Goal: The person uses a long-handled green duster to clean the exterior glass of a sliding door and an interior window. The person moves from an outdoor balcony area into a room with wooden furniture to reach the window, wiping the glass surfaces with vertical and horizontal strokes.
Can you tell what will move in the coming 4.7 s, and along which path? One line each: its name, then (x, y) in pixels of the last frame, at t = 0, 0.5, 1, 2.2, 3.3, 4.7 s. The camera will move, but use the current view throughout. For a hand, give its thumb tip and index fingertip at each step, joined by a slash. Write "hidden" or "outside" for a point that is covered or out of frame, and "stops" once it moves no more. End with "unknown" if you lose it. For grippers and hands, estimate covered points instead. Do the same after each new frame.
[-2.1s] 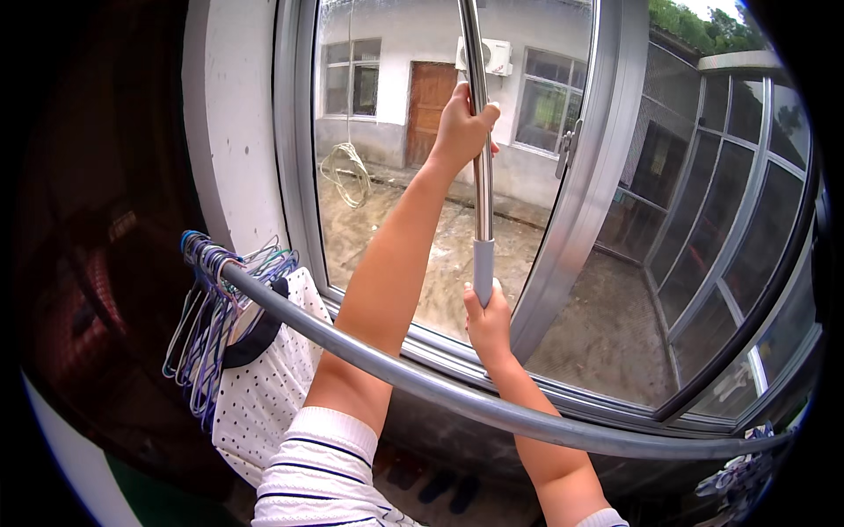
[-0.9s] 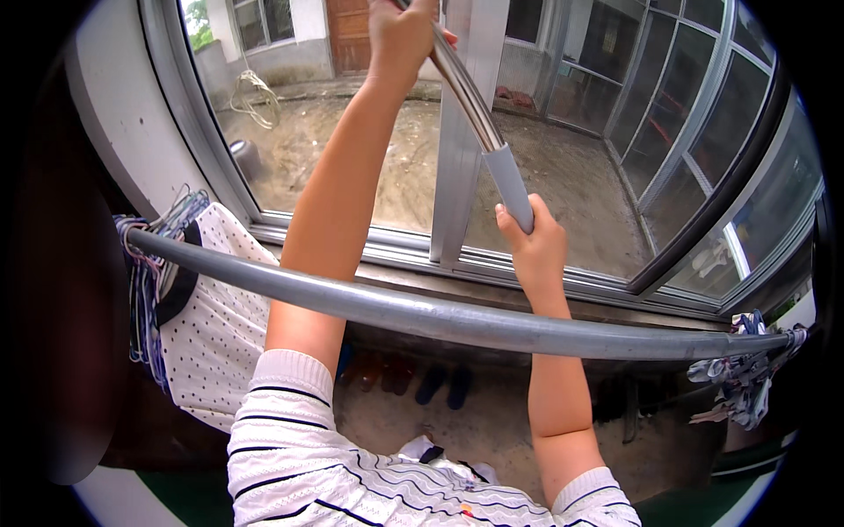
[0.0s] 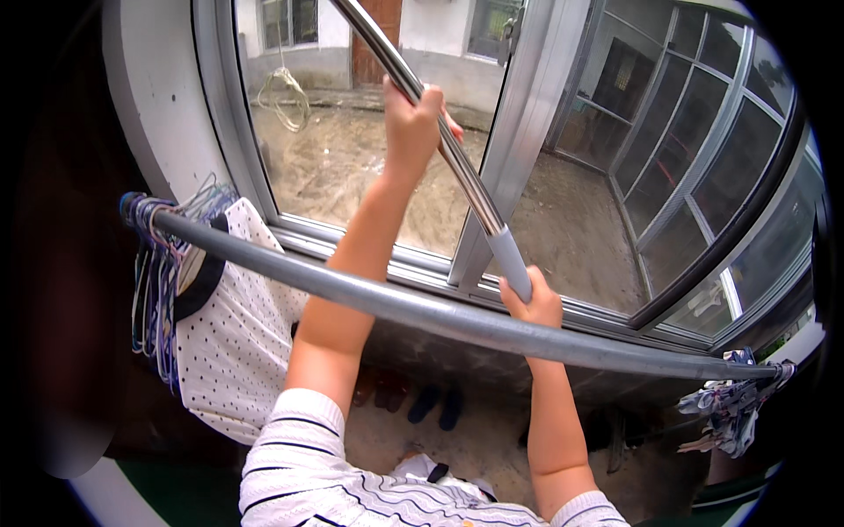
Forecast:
long-handled green duster: (393, 66) (473, 103) (414, 200) (550, 163) (484, 255) (381, 301)
left hand: (438, 88)/(428, 92) (534, 262)/(520, 248) (503, 323)/(493, 320) (565, 243)/(558, 249) (532, 348)/(521, 342) (426, 332)/(427, 340)
right hand: (504, 280)/(517, 284) (515, 384)/(524, 384) (528, 422)/(537, 419) (571, 401)/(574, 397) (537, 440)/(542, 439) (508, 423)/(517, 418)

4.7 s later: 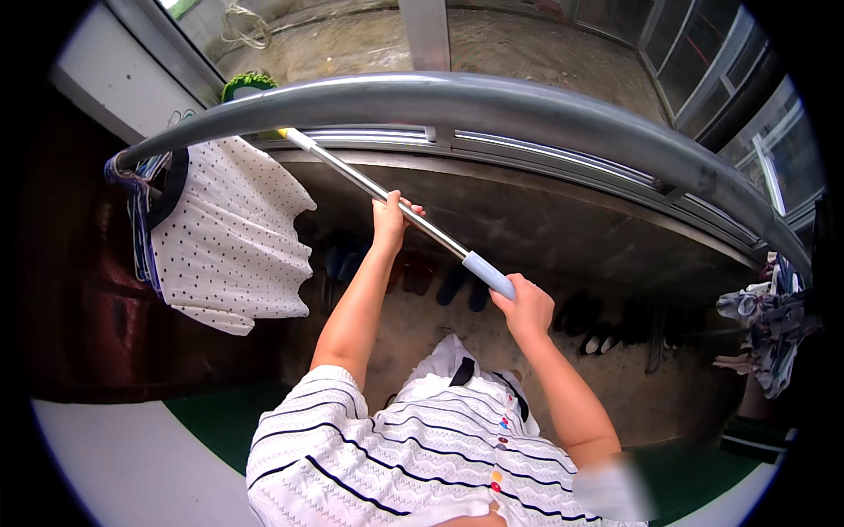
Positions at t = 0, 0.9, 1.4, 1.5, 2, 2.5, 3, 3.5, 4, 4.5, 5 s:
long-handled green duster: (336, 163) (440, 163) (288, 109) (284, 107) (422, 91) (409, 87) (239, 22) (359, 17) (408, 111) (396, 164) (380, 182)
left hand: (398, 190)/(402, 199) (535, 249)/(530, 255) (361, 148)/(370, 165) (358, 143)/(368, 161) (545, 220)/(532, 215) (530, 215)/(516, 210) (310, 52)/(318, 75) (424, 73)/(427, 83) (505, 217)/(494, 214) (492, 252)/(485, 253) (418, 213)/(418, 213)
right hand: (496, 292)/(508, 286) (603, 384)/(619, 377) (473, 287)/(487, 277) (475, 286)/(488, 274) (588, 360)/(601, 353) (576, 358)/(589, 351) (437, 230)/(449, 215) (489, 267)/(501, 257) (547, 342)/(555, 336) (555, 364)/(564, 359) (540, 372)/(553, 367)

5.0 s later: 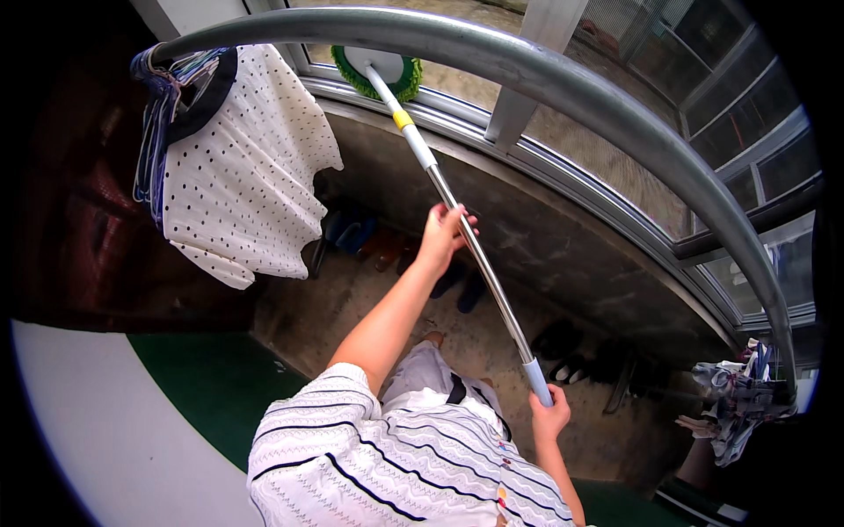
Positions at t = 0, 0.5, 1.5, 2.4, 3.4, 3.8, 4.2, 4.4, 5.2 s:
long-handled green duster: (430, 165) (442, 214) (404, 289) (370, 218) (431, 142) (415, 138) (402, 138) (393, 136) (393, 151)
aluminium-framed sliding glass pane: (666, 92) (666, 92) (666, 92) (666, 92) hidden outside outside outside outside
left hand: (463, 208)/(460, 207) (481, 252)/(475, 243) (415, 332)/(395, 310) (378, 227)/(364, 220) (415, 165)/(412, 151) (398, 160)/(394, 148) (387, 157)/(381, 147) (381, 156)/(374, 147) (380, 164)/(374, 155)
right hand: (534, 391)/(546, 389) (545, 412)/(557, 404) (426, 332)/(428, 317) (573, 375)/(558, 356) outside outside outside outside outside

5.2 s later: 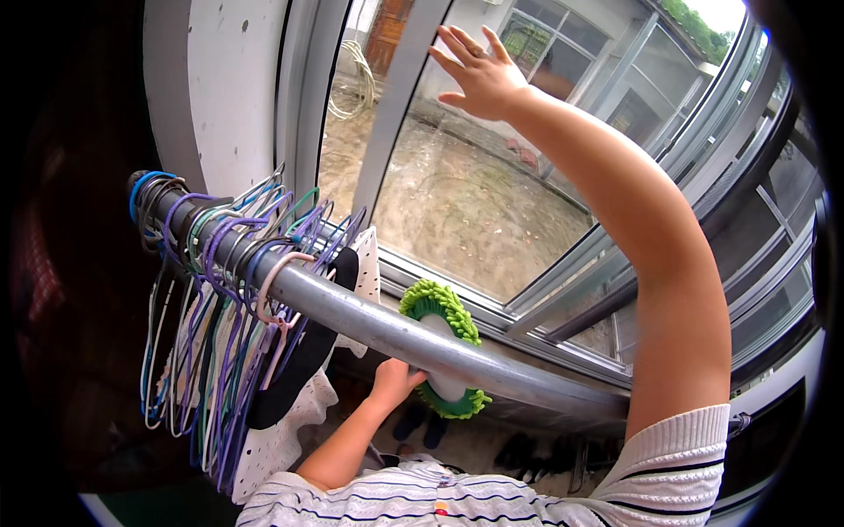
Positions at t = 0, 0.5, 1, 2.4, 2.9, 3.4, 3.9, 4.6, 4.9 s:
long-handled green duster: (435, 356) (435, 336) (431, 346) (542, 451) (539, 450) (530, 446) (549, 440) (628, 413) (628, 391)
aluminium-framed sliding glass pane: (527, 145) (504, 149) (504, 139) (525, 155) (513, 143) (498, 129) (559, 132) stops
left hand: (423, 368)/(414, 358) (424, 359)/(412, 347) (419, 366)/(406, 354) (450, 255)/(434, 235) (396, 113)/(355, 93) (355, 101)/(316, 81) (461, 264)/(444, 246) (583, 482)/(589, 458) (602, 445)/(605, 427)
right hand: (442, 95)/(430, 49) (619, 191)/(604, 120) (520, 118)/(501, 57) (518, 448)/(515, 457) (510, 444)/(507, 455) (508, 440)/(503, 450) (531, 444)/(524, 453) (621, 428)/(615, 432) (636, 419)/(638, 409)

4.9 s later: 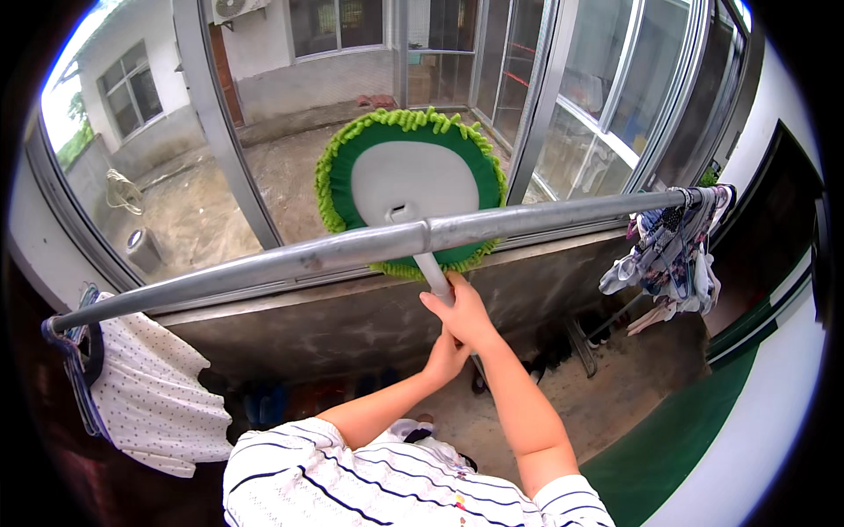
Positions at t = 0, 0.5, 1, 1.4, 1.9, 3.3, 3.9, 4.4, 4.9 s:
long-handled green duster: (429, 263) (438, 186) (444, 190) (432, 218) (410, 155) (478, 274) (426, 276) (479, 272) (485, 278)
sliding mesh window screen: (376, 79) (376, 79) (376, 79) (376, 79) (376, 79) (376, 79) (372, 151) (446, 136) (444, 157)
left hand: (470, 341)/(458, 316) (481, 227)/(480, 223) (503, 225)/(500, 221) (500, 269)/(491, 273) (472, 209)/(448, 190) (548, 298)/(542, 298) (493, 298)/(491, 300) (552, 297)/(546, 298) (564, 299)/(557, 299)
right hand: (428, 297)/(442, 280) (539, 373)/(557, 346) (558, 371)/(564, 368) (535, 381)/(539, 380) (505, 344)/(514, 347) (618, 389)/(623, 386) (605, 369)/(609, 367) (625, 384)/(629, 381) (634, 381)/(638, 378)

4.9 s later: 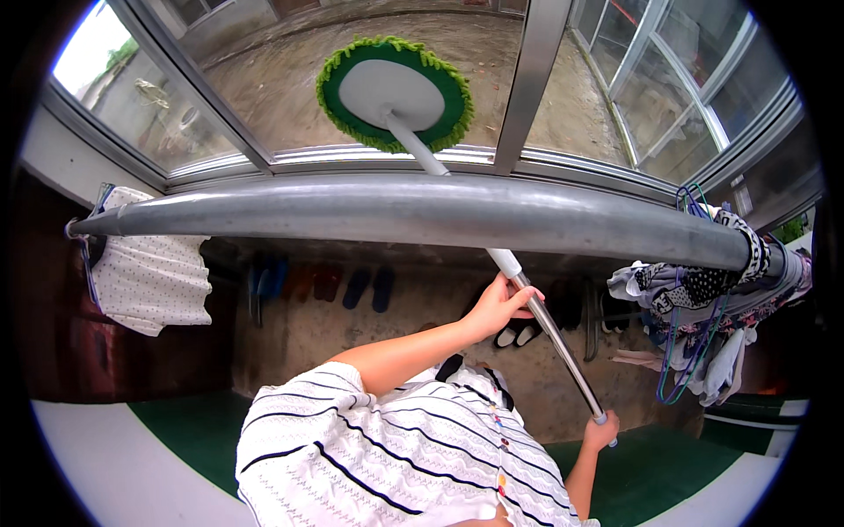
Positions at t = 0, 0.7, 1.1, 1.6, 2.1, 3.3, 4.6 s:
long-handled green duster: (468, 213) (315, 125) (319, 133) (425, 196) (514, 221) (488, 188) (488, 25)
sliding mesh window screen: (369, 59) (366, 38) (384, 56) (379, 37) (366, 30) (359, 26) outside
left hand: (530, 286)/(527, 280) (385, 161)/(377, 163) (385, 164)/(379, 167) (480, 223)/(469, 220) (556, 280)/(546, 275) (517, 263)/(513, 262) (512, 97)/(493, 105)
right hand: (596, 414)/(602, 415) (506, 104)/(542, 68) (525, 57)/(550, 23) (526, 49)/(550, 16) (532, 52)/(553, 21) (528, 59)/(549, 28) (509, 250)/(513, 230)

